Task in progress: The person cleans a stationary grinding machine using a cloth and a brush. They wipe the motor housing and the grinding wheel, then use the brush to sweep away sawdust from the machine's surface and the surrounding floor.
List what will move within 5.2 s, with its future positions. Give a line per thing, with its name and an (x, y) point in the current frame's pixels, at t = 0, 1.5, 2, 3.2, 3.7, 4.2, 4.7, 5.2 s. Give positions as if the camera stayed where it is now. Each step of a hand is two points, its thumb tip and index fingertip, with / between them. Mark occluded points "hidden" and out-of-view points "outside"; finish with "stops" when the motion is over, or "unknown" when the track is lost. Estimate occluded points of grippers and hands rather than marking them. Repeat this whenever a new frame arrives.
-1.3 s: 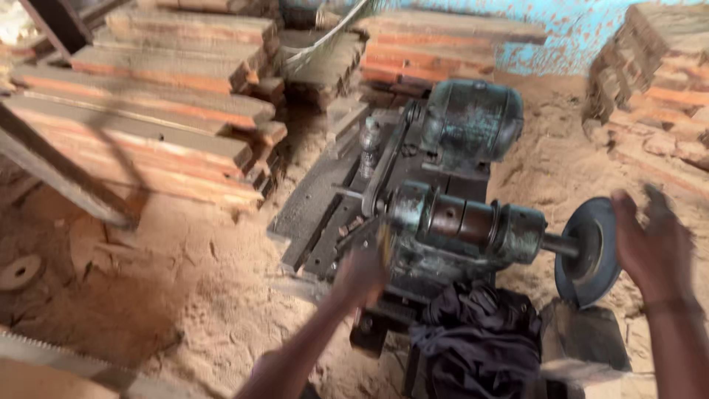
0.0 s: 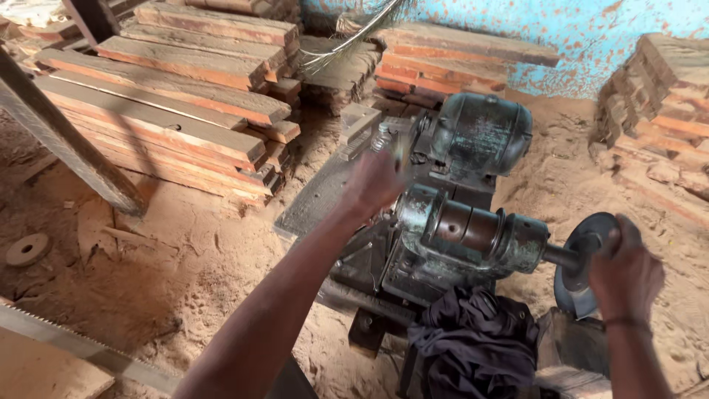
red-handled paintbrush: (399, 157) (407, 132) (423, 92) (397, 156) (411, 153) (390, 202) (412, 182) (442, 219)
grinding wheel on spindle: (585, 264) (592, 245) stops
left hand: (400, 172)/(386, 187) (358, 183)/(360, 194) (355, 184)/(358, 186) (343, 187)/(357, 185) (361, 181)/(360, 188) (365, 183)/(365, 188) (386, 177)/(357, 200) (397, 178)/(367, 164)
right hand: (612, 234)/(616, 223) (403, 132)/(408, 124) (416, 99)/(418, 98) (393, 150)/(404, 153) (402, 153)/(411, 163) (383, 211)/(383, 205) (408, 185)/(410, 187) (437, 224)/(440, 224)

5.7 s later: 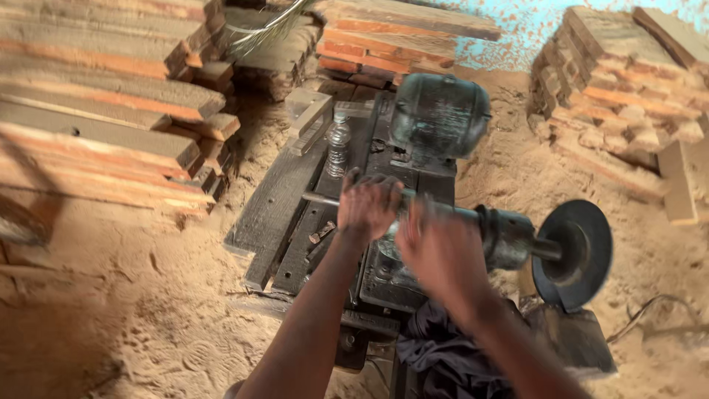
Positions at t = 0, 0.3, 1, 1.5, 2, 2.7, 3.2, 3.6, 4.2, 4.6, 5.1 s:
red-handled paintbrush: (419, 216) (443, 161) (544, 188) (486, 344) (561, 183) (539, 229) (545, 235) (543, 235) (482, 284) (523, 189) (484, 161)
grinding wheel on spindle: (572, 254) (572, 254) (572, 254) (596, 261) (627, 262) (633, 271) (609, 260) (602, 261) (591, 268) (588, 261) (577, 236)
left hand: (396, 184)/(389, 202) (399, 179)/(394, 189) (432, 224)/(415, 183) (447, 262)/(451, 222) (450, 266)/(462, 220) (470, 270)/(482, 225) (463, 260)/(478, 210) (457, 264)/(466, 213) (422, 256)/(447, 201) (407, 255)/(428, 192) (426, 235)/(423, 187)
right hand: (408, 216)/(419, 232) (435, 150)/(446, 163) (536, 176)/(554, 186) (484, 327)/(482, 323) (555, 176)/(541, 191) (531, 222)/(549, 256) (536, 228)/(551, 263) (534, 225)/(547, 253) (484, 295)/(464, 284) (527, 177)/(517, 193) (487, 149)/(488, 154)

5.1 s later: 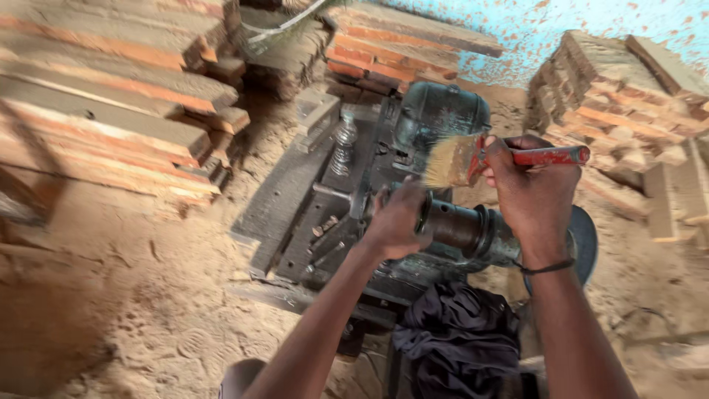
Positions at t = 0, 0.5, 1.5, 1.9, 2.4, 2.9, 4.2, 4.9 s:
red-handled paintbrush: (487, 158) (387, 241) (410, 202) (414, 207) (415, 211) (416, 213) (445, 297) (470, 321)
grinding wheel on spindle: (580, 244) (580, 244) (580, 244) (558, 248) (564, 249) (570, 242) (568, 260) (568, 260)
left hand: (426, 231)/(425, 183) (389, 250)/(389, 264) (393, 222)/(396, 218) (396, 224)/(393, 224) (399, 229)/(396, 226) (400, 227)/(396, 227) (424, 321)/(405, 311) (464, 354)/(449, 332)
right hand: (491, 147)/(491, 152) (437, 235)/(434, 227) (440, 245)/(443, 198) (425, 239)/(434, 200) (438, 242)/(438, 207) (446, 248)/(440, 211) (472, 299)/(485, 291) (467, 319)/(491, 298)

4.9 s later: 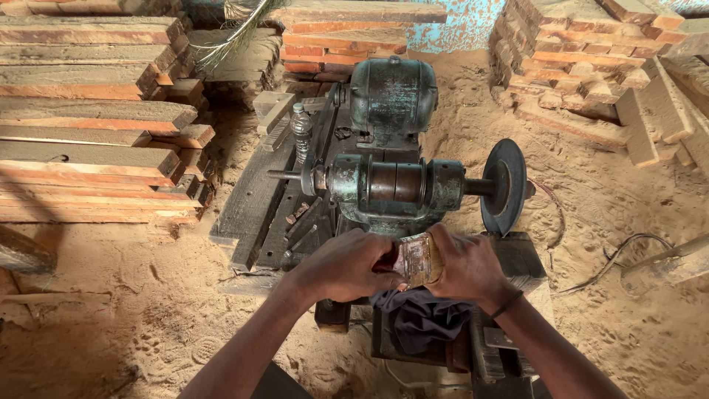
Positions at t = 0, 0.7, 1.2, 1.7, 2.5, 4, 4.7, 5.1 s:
red-handled paintbrush: (412, 260) (378, 251) (458, 288) (503, 264) (344, 240) (189, 240) (178, 258) (163, 264)
left hand: (400, 285)/(389, 270) (387, 255)/(396, 269) (382, 230)/(399, 237) (395, 223)/(421, 232) (247, 255)/(236, 267) (238, 250)/(225, 265) (247, 256)/(230, 278) (249, 259)/(235, 281)
right hand: (417, 263)/(433, 239) (453, 256)/(460, 218) (446, 283)/(440, 269) (473, 257)/(474, 263) (339, 239)/(337, 225) (188, 243)/(197, 238) (191, 258)/(189, 258) (165, 258)/(151, 267)

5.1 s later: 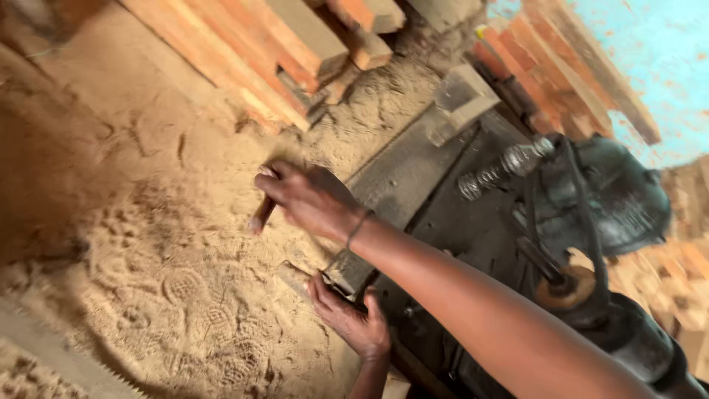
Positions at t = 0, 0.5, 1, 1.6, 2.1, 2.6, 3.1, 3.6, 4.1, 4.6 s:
red-handled paintbrush: (269, 197) (329, 216) (473, 322) outside (397, 340) (316, 333) (302, 345) (372, 392) outside outside
left hand: (371, 282)/(317, 271) (355, 282)/(323, 264) (333, 278)/(320, 252) (362, 349)/(365, 334) (291, 342)/(292, 320) (232, 326)/(226, 297) (232, 309)/(231, 291) (249, 307)/(257, 290) (355, 353)/(354, 338) (367, 385)/(366, 366)
right hand: (278, 194)/(252, 188) (329, 209)/(317, 210) (451, 332)/(451, 325) outside (410, 366)/(416, 353) (322, 354)/(314, 341) (334, 345)/(313, 333) outside/(367, 392) outside outside

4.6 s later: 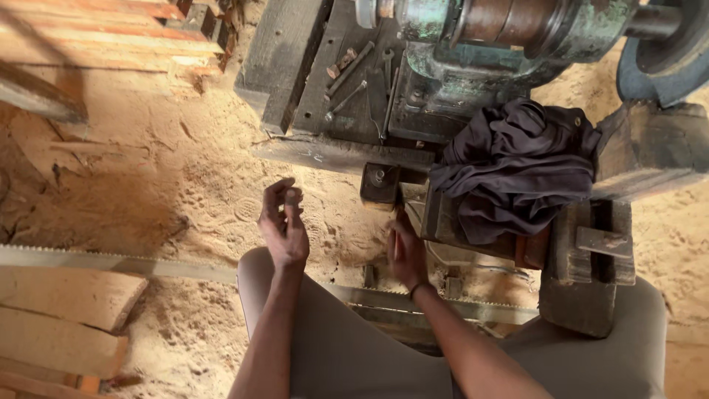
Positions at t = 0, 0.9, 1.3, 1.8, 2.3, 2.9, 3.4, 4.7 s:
red-handled paintbrush: (399, 227) (598, 292) (444, 206) (675, 223) outside (630, 225) outside (645, 171)
dark cloth: (518, 168) (476, 127) (260, 159) (391, 176) (496, 184) (602, 235) stops
left hand: (289, 191)/(292, 183) (454, 136)/(449, 117) (262, 172)/(266, 160) (401, 179)/(386, 157) (510, 204)/(479, 164) (511, 128)/(514, 125) (524, 123)/(562, 125) (602, 207)/(598, 182)
right hand: (392, 233)/(389, 230) (589, 298)/(574, 285) (472, 190)/(467, 191) (669, 220)/(655, 208) outside outside outside (670, 181)/(669, 167)

